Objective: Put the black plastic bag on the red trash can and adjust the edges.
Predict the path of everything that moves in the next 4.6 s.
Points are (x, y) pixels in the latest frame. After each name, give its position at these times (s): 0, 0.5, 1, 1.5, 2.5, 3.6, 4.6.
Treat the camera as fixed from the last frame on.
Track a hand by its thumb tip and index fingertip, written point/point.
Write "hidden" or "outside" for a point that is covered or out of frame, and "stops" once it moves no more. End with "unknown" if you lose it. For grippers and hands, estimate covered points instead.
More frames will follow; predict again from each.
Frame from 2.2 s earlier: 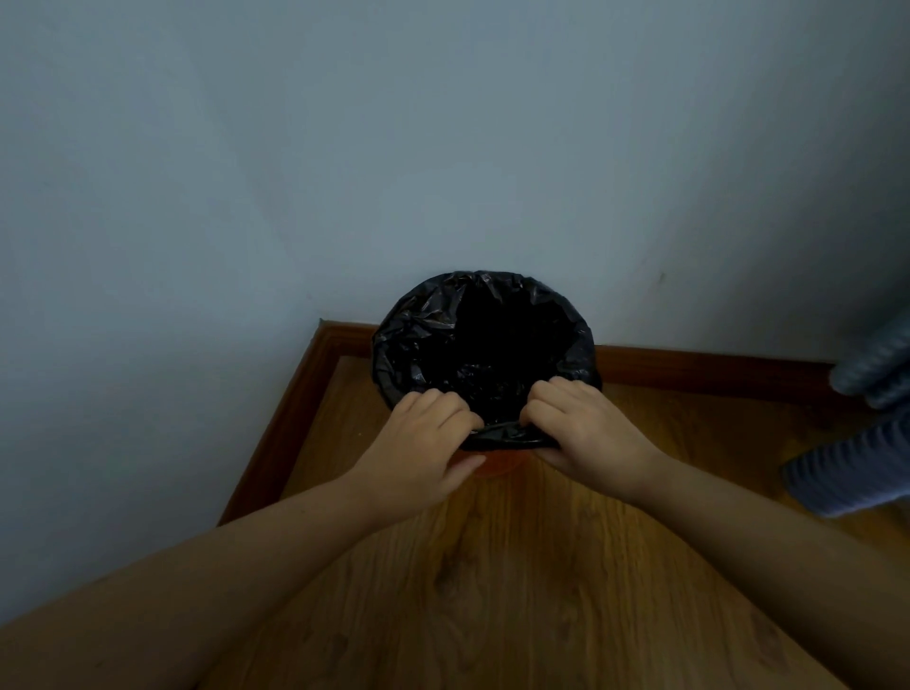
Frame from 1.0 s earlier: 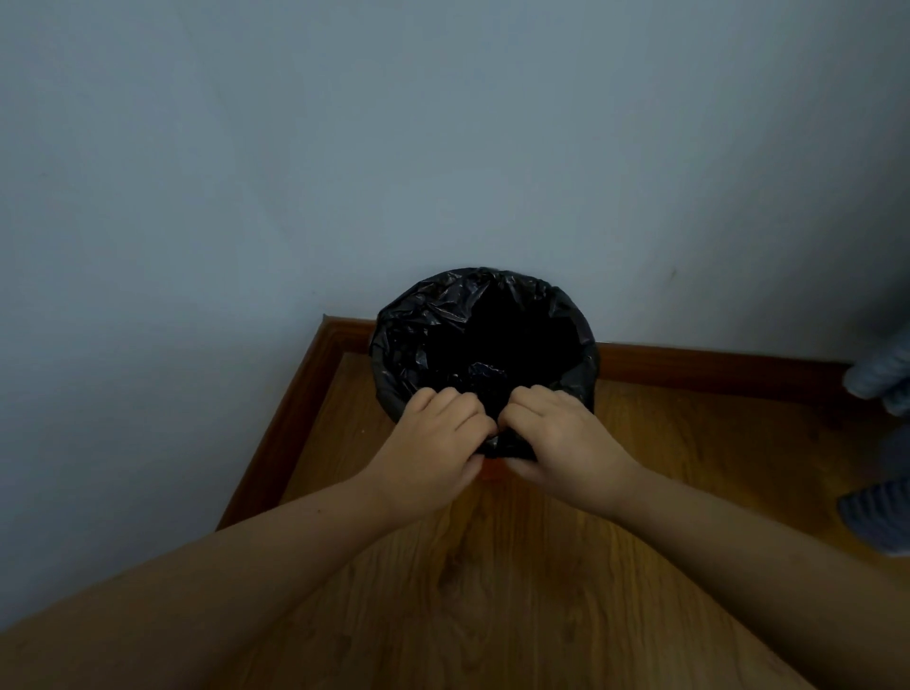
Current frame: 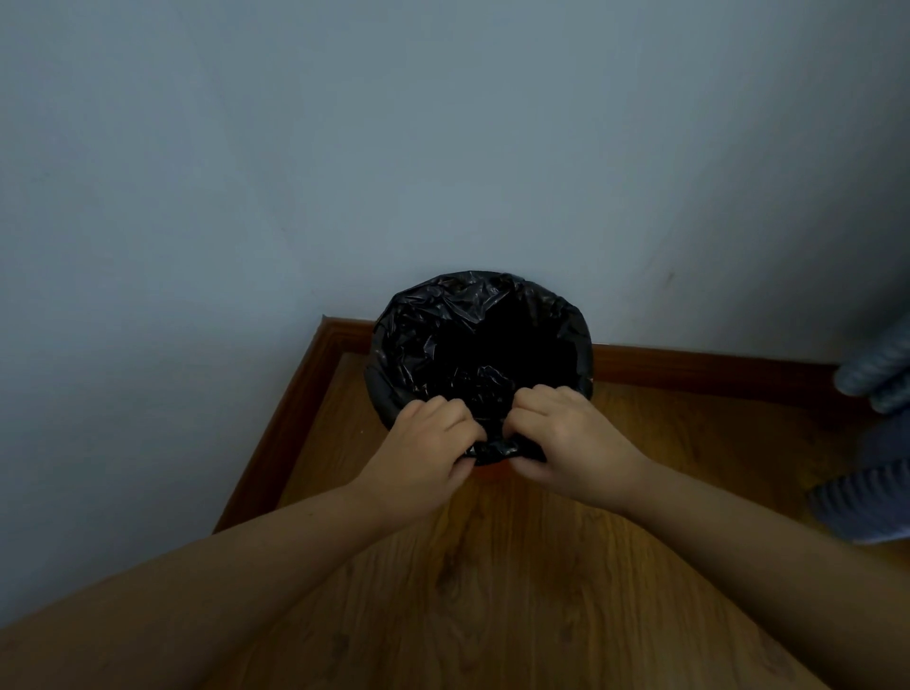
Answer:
black plastic bag: (481, 360) (480, 361) (481, 361) (481, 362) (485, 361) (500, 375) (486, 376)
left hand: (472, 457)/(479, 443) (449, 452)/(457, 430) (477, 460)/(464, 450) (502, 476)/(487, 431) (489, 457)/(499, 438) (449, 451)/(465, 444) (410, 443)/(436, 432)
right hand: (505, 457)/(508, 438) (526, 448)/(516, 435) (504, 458)/(505, 431) (513, 454)/(512, 442) (499, 460)/(507, 431) (514, 462)/(520, 440) (532, 451)/(527, 430)

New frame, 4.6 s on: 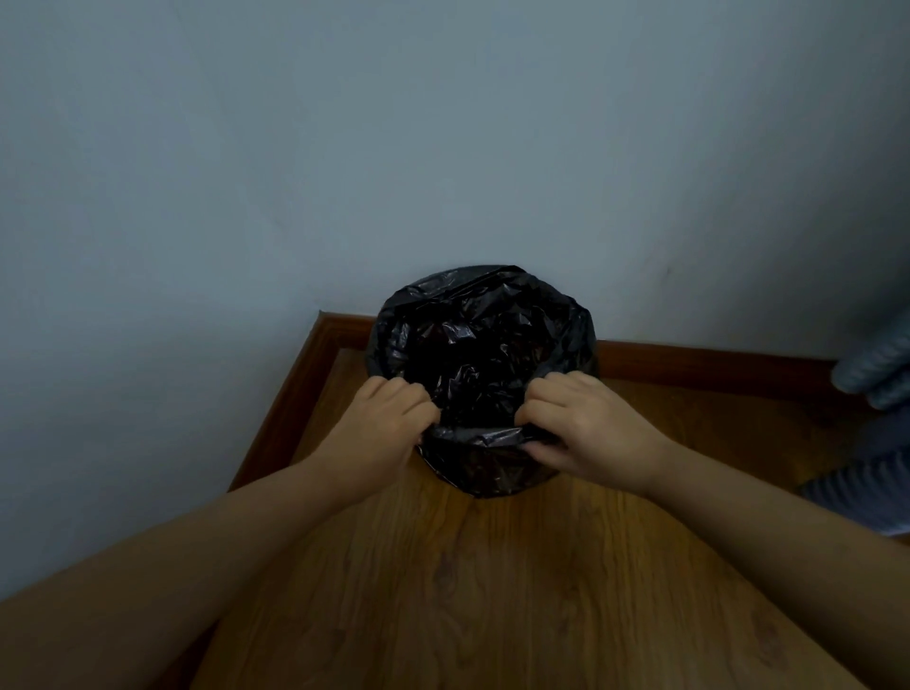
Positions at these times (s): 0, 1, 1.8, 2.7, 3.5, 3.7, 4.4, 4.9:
left hand: (406, 438)/(431, 428) (445, 448)/(454, 429) (442, 448)/(450, 434) (493, 467)/(488, 403) (462, 463)/(454, 443) (457, 454)/(460, 444) (464, 462)/(472, 425) (410, 424)/(431, 425)
right hand: (527, 446)/(523, 426) (521, 449)/(513, 434) (522, 448)/(518, 435) (520, 457)/(509, 443) (511, 461)/(500, 446) (498, 469)/(498, 451) (510, 454)/(503, 442) (530, 443)/(523, 427)

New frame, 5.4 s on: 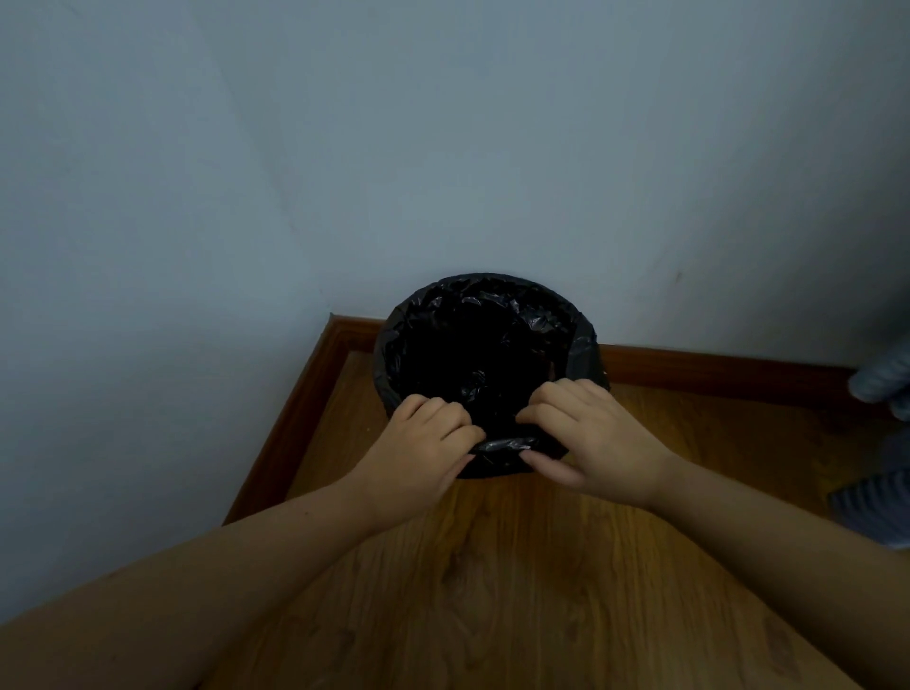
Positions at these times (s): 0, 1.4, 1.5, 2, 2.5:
red trash can: hidden (508, 461) (506, 461) (486, 464) hidden
left hand: (462, 455)/(472, 437) (471, 446)/(472, 427) (479, 448)/(474, 426) (475, 440)/(474, 426) (484, 394)/(473, 373)
right hand: (522, 450)/(522, 422) (556, 428)/(569, 413) (549, 416)/(563, 403) (545, 430)/(539, 409) (510, 404)/(512, 367)

